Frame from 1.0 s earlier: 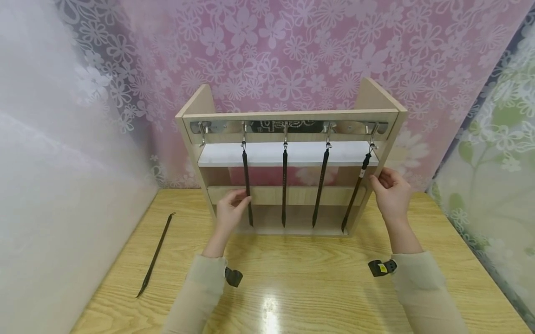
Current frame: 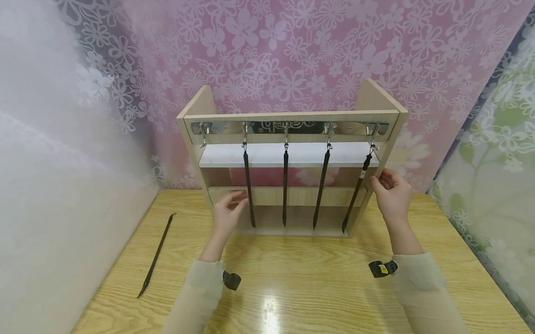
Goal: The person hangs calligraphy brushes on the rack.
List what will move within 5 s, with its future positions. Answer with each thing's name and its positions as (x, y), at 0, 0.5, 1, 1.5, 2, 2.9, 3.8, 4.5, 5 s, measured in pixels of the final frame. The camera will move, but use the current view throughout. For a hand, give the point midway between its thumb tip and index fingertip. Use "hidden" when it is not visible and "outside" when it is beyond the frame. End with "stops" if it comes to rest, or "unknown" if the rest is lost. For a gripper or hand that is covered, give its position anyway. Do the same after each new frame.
left hand: (252, 196) (238, 203) (219, 215) (196, 224) (176, 231) (166, 244) (167, 255) (160, 256) (158, 259)

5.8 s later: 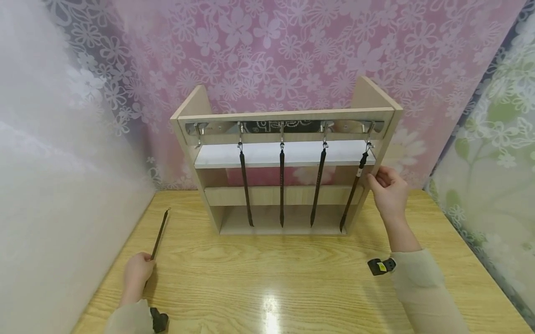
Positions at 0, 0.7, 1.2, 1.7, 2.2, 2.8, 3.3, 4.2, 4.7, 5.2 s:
dark calligraphy brush: (154, 252) (160, 232) (167, 219) (172, 211) (179, 206) (189, 202) (194, 199) (198, 195) (199, 195) (203, 197)
left hand: (158, 259) (165, 242) (175, 231) (183, 225) (190, 221) (199, 219) (205, 217) (207, 214) (208, 214) (213, 214)

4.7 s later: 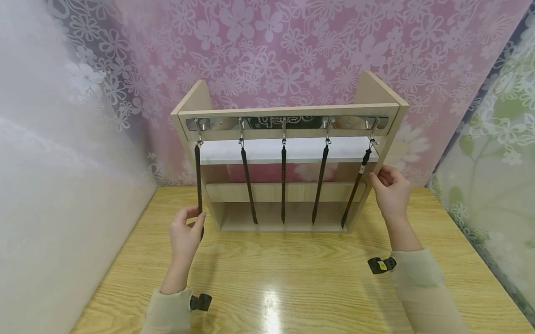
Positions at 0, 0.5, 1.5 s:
dark calligraphy brush: (200, 192) (204, 194) (214, 186)
left hand: (209, 211) (214, 211) (226, 200)

